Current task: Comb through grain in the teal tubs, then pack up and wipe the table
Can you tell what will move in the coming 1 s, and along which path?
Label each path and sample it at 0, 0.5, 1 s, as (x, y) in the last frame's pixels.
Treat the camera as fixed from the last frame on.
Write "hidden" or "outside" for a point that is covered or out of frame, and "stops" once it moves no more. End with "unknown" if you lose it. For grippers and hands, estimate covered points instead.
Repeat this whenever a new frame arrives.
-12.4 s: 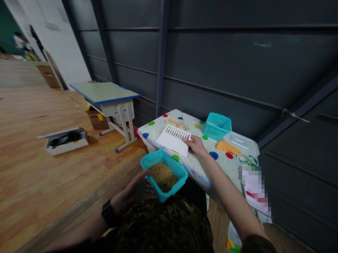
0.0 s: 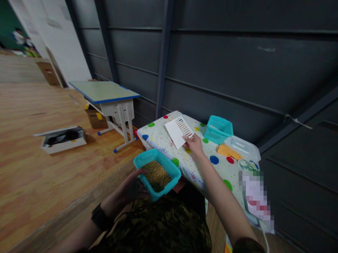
white slotted plastic comb: (179, 131) (176, 136) (174, 137)

